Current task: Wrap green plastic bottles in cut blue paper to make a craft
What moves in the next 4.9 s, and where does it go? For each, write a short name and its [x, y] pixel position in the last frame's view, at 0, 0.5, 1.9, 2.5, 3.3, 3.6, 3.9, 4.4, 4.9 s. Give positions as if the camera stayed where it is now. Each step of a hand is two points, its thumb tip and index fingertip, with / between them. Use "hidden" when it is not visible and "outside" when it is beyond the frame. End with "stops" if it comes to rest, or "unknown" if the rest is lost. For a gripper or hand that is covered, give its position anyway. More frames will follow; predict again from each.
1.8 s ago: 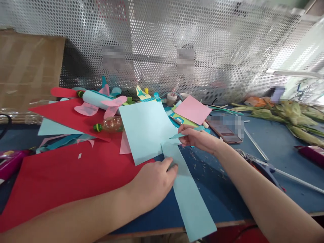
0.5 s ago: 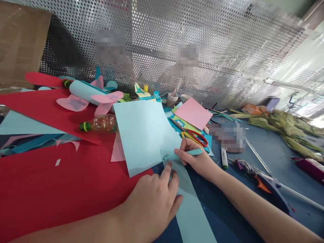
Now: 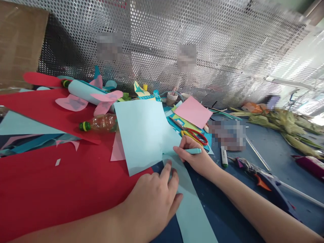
teal pen: [184, 152] [186, 150] [198, 148] [199, 147] [186, 153] [186, 154] [186, 155] [199, 141] [200, 144]
left hand: [177, 192]/[175, 172] [176, 192]/[175, 172] [174, 191]/[174, 172] [175, 192]/[174, 173] [176, 192]/[174, 171] [175, 192]/[174, 171] [175, 192]/[176, 173] [176, 191]/[177, 182] [178, 192]/[176, 177]
right hand: [172, 146]/[183, 151] [175, 144]/[186, 149] [189, 144]/[199, 146] [189, 142]/[199, 146] [174, 148]/[184, 153] [174, 150]/[184, 154] [174, 150]/[184, 154] [195, 131]/[195, 139] [188, 134]/[196, 143]

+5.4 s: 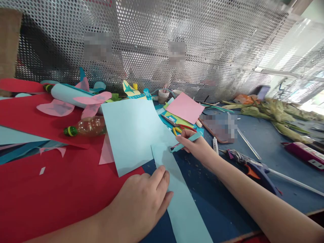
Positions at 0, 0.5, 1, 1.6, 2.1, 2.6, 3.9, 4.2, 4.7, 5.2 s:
light blue paper strip: [180, 196] [181, 196] [182, 201] [166, 180] [167, 178] [170, 189] [183, 198] stops
teal pen: [186, 142] [191, 139] [192, 137] [197, 135] [194, 144] [192, 144] [176, 150] stops
left hand: [167, 190]/[168, 174] [168, 190]/[168, 177] [170, 213]/[176, 188] [177, 198]/[160, 183] [163, 186]/[164, 169] [175, 192]/[173, 170] [175, 198]/[173, 174] stops
right hand: [174, 137]/[184, 143] [176, 132]/[187, 141] [180, 128]/[182, 136] [181, 129]/[180, 135] [186, 149]/[184, 144] [180, 144]/[178, 142] [163, 145]/[175, 150] [163, 147]/[174, 151] [163, 147]/[173, 150] [164, 145]/[174, 150]

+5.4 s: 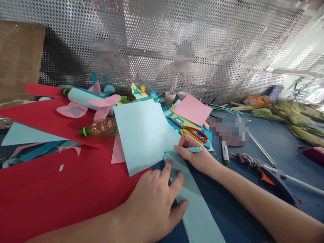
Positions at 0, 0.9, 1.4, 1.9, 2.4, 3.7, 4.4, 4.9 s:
teal pen: [185, 150] [190, 147] [194, 143] [193, 144] [196, 144] [186, 151] [197, 144] [197, 144]
right hand: [173, 145]/[183, 150] [179, 143]/[188, 145] [182, 138]/[192, 143] [182, 141]/[191, 145] [185, 141]/[195, 144] [173, 148]/[183, 152] [187, 139]/[199, 142] [186, 140]/[196, 143]

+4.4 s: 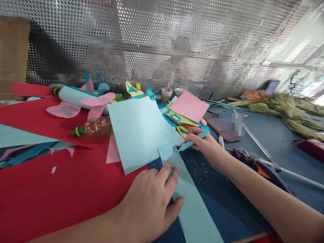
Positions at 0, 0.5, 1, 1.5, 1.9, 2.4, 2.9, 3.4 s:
light blue paper strip: [189, 197] [189, 197] [188, 200] [183, 196] stops
teal pen: [193, 141] [193, 141] [197, 134] [187, 145] [180, 151] [176, 152] [177, 157] [202, 128]
left hand: [179, 195]/[178, 171] [179, 196]/[178, 172] [177, 188]/[176, 157] [154, 156]/[160, 152] [158, 159]/[163, 151] [160, 157]/[159, 150] [160, 159]/[161, 163] [167, 163]/[153, 146]
right hand: [183, 137]/[195, 139] [182, 138]/[192, 140] [189, 124]/[193, 132] [186, 133]/[189, 141] [179, 144]/[185, 149] [178, 150]/[174, 147] [179, 155]/[173, 149] [192, 127]/[192, 125]

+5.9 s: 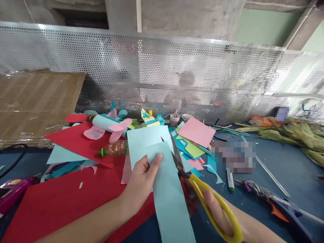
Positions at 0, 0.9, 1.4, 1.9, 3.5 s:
light blue paper strip: [169, 194] [169, 196] [167, 166] [167, 171] [173, 177]
yellow and red scissors: hidden [192, 170] [188, 166] [186, 165] hidden
left hand: [165, 154]/[164, 166] [162, 162]/[163, 179] [168, 137]/[164, 143] [167, 138]/[165, 144] [176, 144]/[173, 145]

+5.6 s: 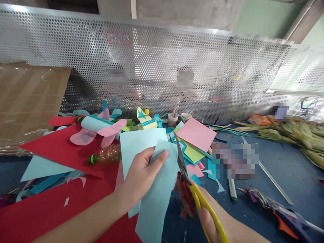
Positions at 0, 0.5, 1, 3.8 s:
light blue paper strip: [158, 190] [159, 191] [158, 191] [149, 184]

